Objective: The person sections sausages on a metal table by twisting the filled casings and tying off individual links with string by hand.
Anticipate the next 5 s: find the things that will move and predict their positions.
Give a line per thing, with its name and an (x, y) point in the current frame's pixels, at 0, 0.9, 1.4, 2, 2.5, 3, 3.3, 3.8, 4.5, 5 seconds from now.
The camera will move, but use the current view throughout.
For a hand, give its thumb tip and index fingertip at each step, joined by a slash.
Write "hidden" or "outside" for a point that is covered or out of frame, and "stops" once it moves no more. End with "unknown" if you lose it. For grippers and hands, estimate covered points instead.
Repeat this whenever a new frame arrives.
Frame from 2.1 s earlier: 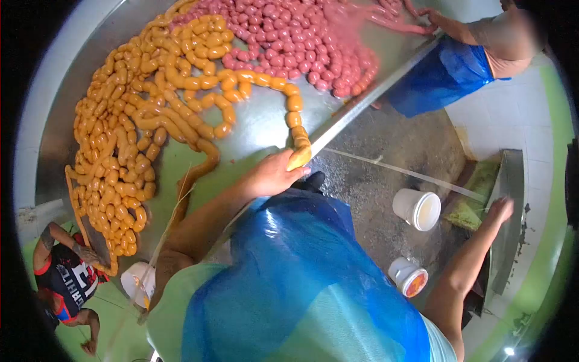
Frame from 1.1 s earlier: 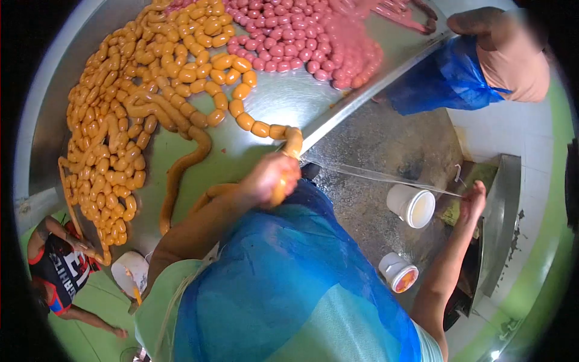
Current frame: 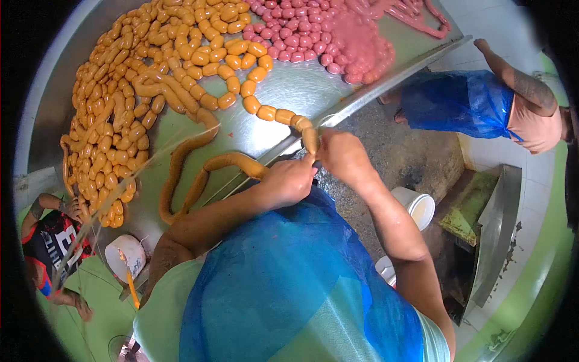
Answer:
long orange sausage strand: (308, 138) (322, 138) (306, 131) (286, 137) (322, 142) (313, 131) (328, 138) (306, 132) (316, 137) (365, 121)
white tying string: (317, 149) (321, 166) (400, 166) (333, 146) (315, 149) (402, 165) (325, 152) (382, 163) (317, 143) (366, 129)
left hand: (310, 172)/(308, 165) (323, 154)/(329, 149) (312, 147)/(299, 155) (297, 153)/(302, 169) (331, 165)/(317, 161) (300, 138)/(294, 153) (331, 167)/(327, 174) (299, 135)/(305, 144) (323, 155)/(325, 167) (343, 138)/(341, 153)
right hand: (324, 148)/(327, 143) (321, 149)/(315, 145) (496, 190)/(495, 183) (373, 153)/(370, 147) (332, 164)/(318, 146) (504, 182)/(506, 177) (324, 166)/(314, 153) (470, 179)/(467, 178) (324, 151)/(318, 150) (388, 114)/(377, 103)

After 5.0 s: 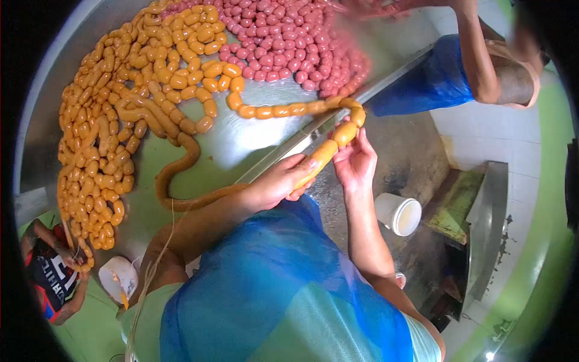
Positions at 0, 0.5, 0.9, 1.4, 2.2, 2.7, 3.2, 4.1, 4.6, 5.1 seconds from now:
long orange sausage strand: (337, 140) (331, 152) (299, 153) (253, 162) (264, 154) (272, 160) (294, 160) (281, 147) (298, 140) (276, 142)
white tying string: (339, 148) (399, 160) (373, 164) (328, 172) (337, 168) (280, 189) (281, 180) (282, 165) (332, 147) (328, 160)
left hand: (314, 160)/(314, 174) (322, 171)/(316, 173) (311, 171)/(304, 177) (253, 163)/(262, 177) (261, 158)/(261, 172) (280, 174)/(283, 193) (298, 176)/(291, 176) (294, 173)/(289, 182) (298, 159)/(284, 168) (290, 156)/(291, 173)
right hand: (361, 130)/(350, 121) (463, 170)/(457, 159) (379, 169)/(378, 156) (390, 165)/(389, 163) (404, 162)/(405, 160) (274, 187)/(265, 179) (349, 169)/(340, 167) (293, 172)/(288, 170) (374, 155)/(368, 148) (372, 152)/(369, 146)

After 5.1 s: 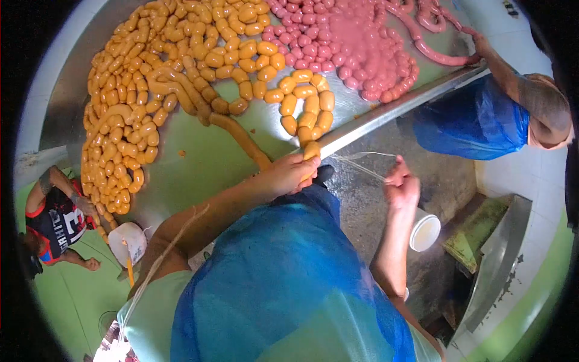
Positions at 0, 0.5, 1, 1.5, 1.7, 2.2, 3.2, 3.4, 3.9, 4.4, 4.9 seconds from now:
long orange sausage strand: (308, 140) (289, 147) (307, 140) (305, 146) (320, 139) (307, 145) (327, 132) (323, 136) (319, 130) (326, 128) (337, 127)
white tying string: (360, 166) (282, 184) (316, 162) (330, 176) (356, 157) (327, 165) (361, 164) (353, 161) (327, 150) (346, 152) (367, 151)
left hand: (320, 158)/(319, 175) (270, 175)/(275, 191) (322, 174)/(320, 171) (309, 162)/(311, 181) (331, 163)/(324, 178) (313, 173)/(314, 180) (319, 138)/(323, 154) (336, 168)/(329, 167) (333, 160)/(335, 170) (347, 161)/(352, 170) (358, 163)/(358, 171)
right hand: (406, 167)/(404, 160) (285, 190)/(272, 176) (350, 174)/(344, 170) (352, 176)/(351, 179) (404, 162)/(401, 157) (347, 163)/(344, 162) (395, 164)/(393, 162) (364, 171)/(360, 161) (337, 157)/(333, 148) (351, 161)/(342, 148) (361, 156)/(349, 148)

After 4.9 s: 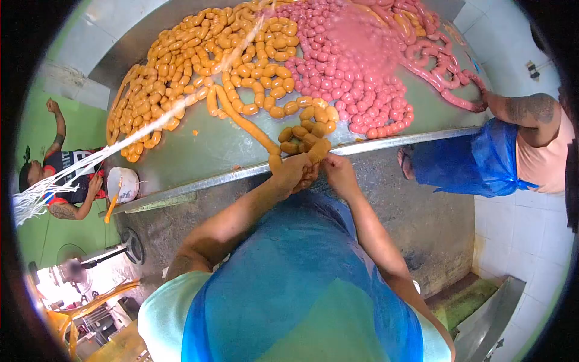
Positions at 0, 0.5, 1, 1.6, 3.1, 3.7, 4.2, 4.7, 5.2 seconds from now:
long orange sausage strand: (317, 145) (302, 130) (298, 127) (298, 127) (298, 127) (295, 126) (292, 138) (287, 136) (297, 155)
white tying string: (328, 161) (346, 162) hidden hidden hidden hidden hidden hidden hidden
white tying string: hidden hidden hidden hidden (210, 180) (238, 148) (342, 216) (420, 235) (270, 167)
left hand: (312, 164)/(311, 171) (287, 150)/(287, 148) (102, 280)/(103, 272) (88, 255)/(80, 254) (277, 139)/(278, 141) (290, 68)/(293, 73) (273, 157)/(272, 160) (245, 143)/(252, 142) (278, 184)/(279, 179)
right hand: (321, 164)/(315, 156) (373, 156)/(370, 155) (317, 164)/(319, 168) (317, 177)/(317, 177) (280, 136)/(279, 134) (244, 168)/(240, 167) (400, 259)/(397, 252) (520, 295)/(519, 289) (291, 191)/(285, 182)

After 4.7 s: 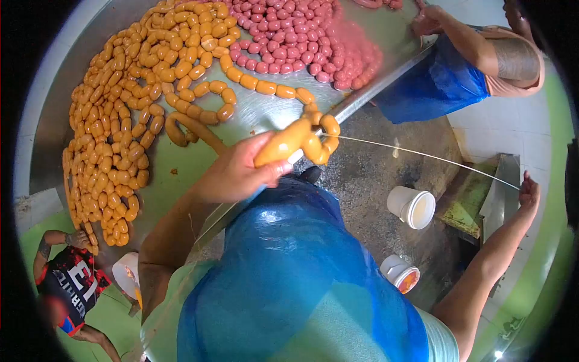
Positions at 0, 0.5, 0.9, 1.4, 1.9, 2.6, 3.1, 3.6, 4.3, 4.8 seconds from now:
long orange sausage strand: (308, 127) (308, 138) (282, 142) (308, 140) (279, 130) (280, 139) (294, 133) (304, 123) (307, 115) (282, 129)
white tying string: (425, 155) (294, 166) (343, 159) (329, 150) (399, 165) (375, 164) (393, 152) (416, 135) (397, 152) (323, 146)
left hand: (290, 160)/(290, 154) (326, 180)/(316, 173) (288, 166)/(293, 173) (324, 175)/(316, 169) (276, 122)/(277, 141) (290, 144)/(296, 155) (311, 162)/(314, 174) (330, 172)/(309, 173) (315, 146)/(307, 158) (299, 150)/(310, 167)
right hand: (528, 175)/(526, 171) (330, 178)/(318, 172) (412, 160)/(411, 157) (323, 169)/(314, 161) (506, 190)/(506, 189) (456, 166)/(457, 167) (292, 173)/(281, 166) (429, 152)/(420, 144) (472, 152)/(472, 149) (358, 155)/(353, 150)

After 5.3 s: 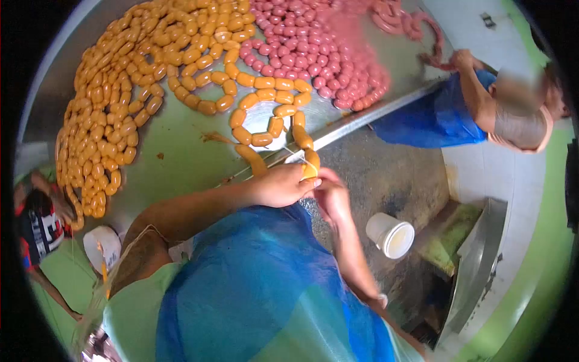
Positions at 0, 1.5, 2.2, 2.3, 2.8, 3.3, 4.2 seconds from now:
long orange sausage strand: (276, 127) (286, 128) (277, 118) (277, 113) (274, 110) (281, 106) (273, 109)
white tying string: (301, 158) (309, 170) (302, 148) (301, 145) (341, 161) hidden hidden
left hand: (315, 177)/(305, 179) (317, 178)/(302, 176) (322, 165)/(309, 169) (320, 164)/(312, 169) (295, 127)/(296, 137) (307, 143)/(301, 161) (308, 154)/(309, 162)
right hand: (316, 182)/(310, 177) (309, 179)/(306, 176) (357, 170)/(348, 160) (324, 166)/(319, 160) (382, 175)/(385, 173) (287, 154)/(280, 143) (304, 157)/(299, 151)

